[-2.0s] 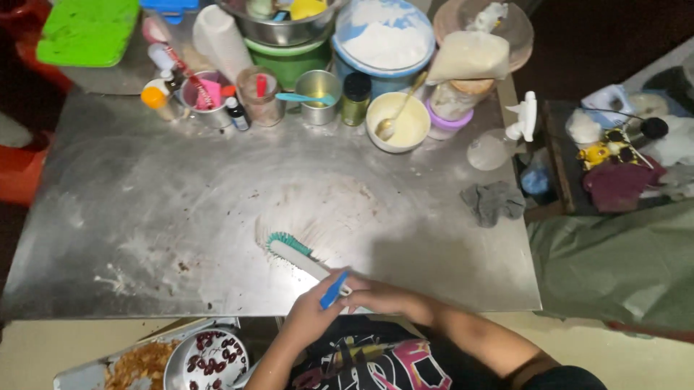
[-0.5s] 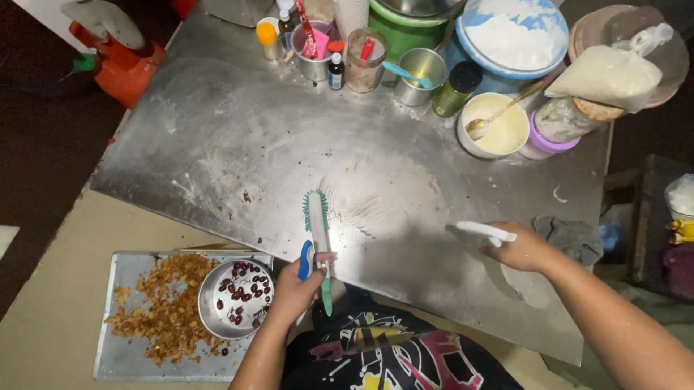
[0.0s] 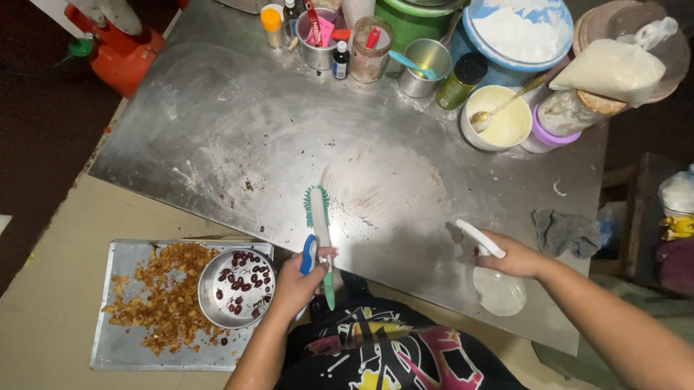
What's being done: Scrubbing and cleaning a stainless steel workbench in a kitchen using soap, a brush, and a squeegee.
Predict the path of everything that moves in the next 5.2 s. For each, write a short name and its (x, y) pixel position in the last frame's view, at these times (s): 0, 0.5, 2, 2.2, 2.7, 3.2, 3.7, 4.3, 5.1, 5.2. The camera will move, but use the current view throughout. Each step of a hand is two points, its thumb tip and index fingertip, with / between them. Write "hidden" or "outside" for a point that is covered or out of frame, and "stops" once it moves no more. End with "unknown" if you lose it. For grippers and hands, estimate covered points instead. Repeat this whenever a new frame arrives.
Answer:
white scrub brush with teal bristles: (322, 236) (323, 237) (309, 241) (309, 241) (307, 243) (304, 244) (302, 245) (304, 239) (329, 222) (339, 219)
blue and white squeegee: (308, 265) (309, 265) (301, 269) (302, 267) (301, 269) (301, 268) (300, 269) (289, 267) (311, 254) (326, 255)
clear spray bottle with white trigger: (492, 273) (492, 279) (437, 239) (425, 223) (420, 223) (380, 196) (361, 205) (486, 208) (590, 172) (590, 172)
left hand: (326, 266)/(335, 253) (326, 267)/(335, 253) (319, 270)/(324, 259) (320, 270)/(324, 260) (317, 272)/(321, 259) (317, 273)/(320, 258) (316, 275)/(320, 261) (308, 270)/(316, 257) (329, 257)/(336, 242) (340, 256)/(347, 238)
right hand: (475, 262)/(468, 240) (461, 259)/(454, 250) (409, 215)/(402, 206) (397, 201)/(393, 194) (382, 196)/(380, 189) (339, 177)/(341, 169) (315, 197)/(315, 193) (472, 187)/(465, 171) (573, 173)/(637, 170) (538, 188)/(568, 188)

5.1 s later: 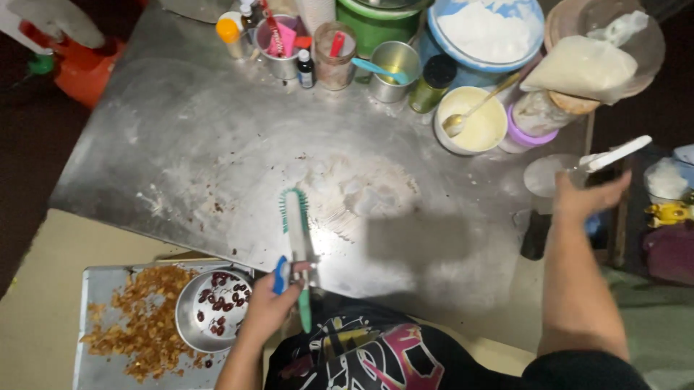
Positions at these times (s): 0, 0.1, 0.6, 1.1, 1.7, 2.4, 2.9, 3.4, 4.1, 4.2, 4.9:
white scrub brush with teal bristles: (298, 247) (306, 245) (381, 231) (399, 199) (382, 174) (319, 169) (337, 153) (286, 190) (301, 175) (305, 160) (268, 182)
blue and white squeegee: (281, 283) (294, 284) (317, 308) (236, 344) (210, 376) outside outside outside outside outside outside
left hand: (299, 285)/(307, 267) (309, 284)/(316, 264) (343, 309)/(346, 282) (264, 329)/(258, 307) (231, 355)/(225, 337) (219, 376)/(211, 362) (218, 379)/(208, 364) (220, 384)/(209, 369) (216, 384)/(206, 370) (217, 383)/(208, 370) outside/(200, 379)
right hand: (550, 175)/(612, 171) (515, 192)/(544, 192) (382, 235)/(376, 246) (396, 211)/(403, 223) (377, 184)/(387, 201) (320, 174)/(341, 185) (331, 169)/(354, 176) (290, 177)/(313, 179) (299, 178)/(322, 177) (301, 174)/(325, 175) (263, 188)/(284, 184)

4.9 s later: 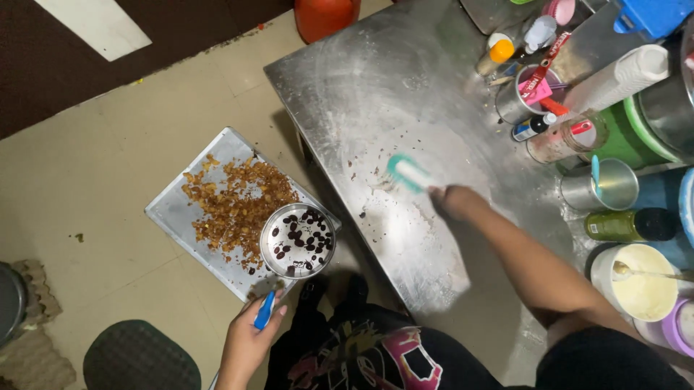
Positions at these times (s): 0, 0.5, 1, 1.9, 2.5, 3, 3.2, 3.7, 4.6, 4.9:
white scrub brush with teal bristles: (425, 184) (406, 161) (389, 186) (374, 183) (383, 194) (389, 183) (381, 181) (417, 222) (386, 229) (385, 222)
blue and white squeegee: (261, 322) (252, 328) (246, 328) (237, 326) (213, 333) (212, 309) (217, 298) (218, 303) (204, 311) (192, 325)
left hand: (284, 311)/(279, 293) (274, 315)/(269, 297) (267, 316)/(263, 300) (255, 314)/(255, 301) (233, 320)/(233, 305) (225, 304)/(225, 305) (232, 295)/(229, 299) (231, 288)/(232, 281) (214, 294)/(211, 289) (203, 306)/(201, 299)
right hand: (421, 187)/(431, 195) (411, 173)/(425, 188) (398, 183)/(414, 191) (387, 200)/(380, 185) (387, 204)/(385, 191) (389, 195)/(392, 179) (388, 192)/(392, 178) (413, 238)/(418, 223) (388, 250)/(393, 232) (388, 244)/(391, 224)

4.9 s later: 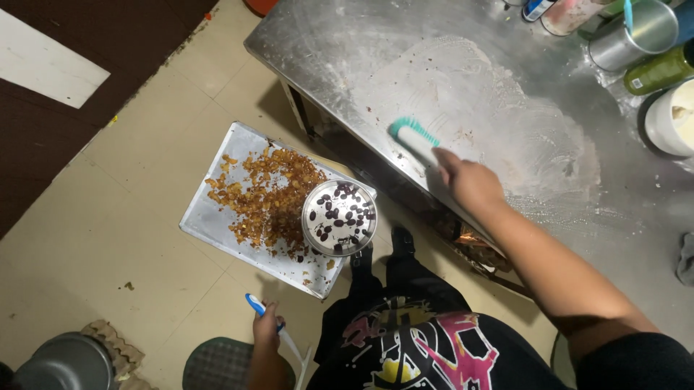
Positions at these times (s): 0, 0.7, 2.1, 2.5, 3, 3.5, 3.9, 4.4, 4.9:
white scrub brush with teal bristles: (428, 152) (435, 178) (436, 180) (453, 178) (439, 175) (430, 166) (374, 97) (405, 112) (403, 104)
blue and white squeegee: (272, 321) (274, 331) (278, 328) (275, 332) (274, 329) (271, 334) (277, 344) (285, 353) (298, 357)
left hand: (275, 300)/(269, 296) (276, 311)/(270, 307) (280, 309)/(275, 306) (279, 311)/(275, 309) (279, 307)/(274, 305) (278, 313)/(273, 309) (282, 325)/(278, 324) (289, 330)/(286, 331) (299, 338)/(297, 342)
right hand: (440, 172)/(435, 152) (443, 194)/(439, 174) (443, 189)/(434, 171) (458, 191)/(454, 170) (445, 183)/(441, 163) (439, 178)/(435, 158) (388, 119)/(386, 101) (418, 124)/(412, 107) (413, 122)/(407, 108)

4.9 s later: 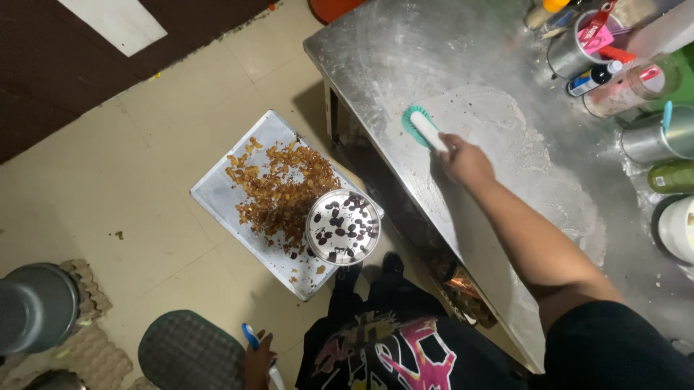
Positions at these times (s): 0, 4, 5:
white scrub brush with teal bristles: (435, 140) (365, 73) (373, 75)
right hand: (440, 159)/(438, 144) (375, 76)/(368, 59) (386, 82)/(383, 63)

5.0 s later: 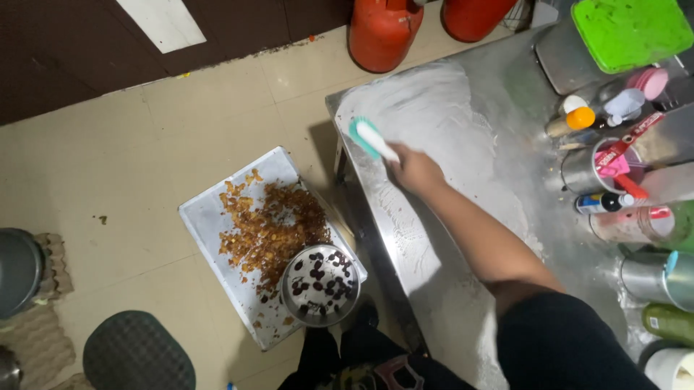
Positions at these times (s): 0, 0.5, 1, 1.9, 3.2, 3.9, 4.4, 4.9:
white scrub brush with teal bristles: (384, 149) (381, 168) (399, 196) (499, 326) outside outside outside outside
blue and white squeegee: hidden hidden hidden (205, 351) (237, 346) outside outside (259, 382)
right hand: (395, 160)/(397, 140) (392, 187)/(391, 168) (407, 210)/(409, 193) (496, 343)/(510, 328) outside outside outside outside

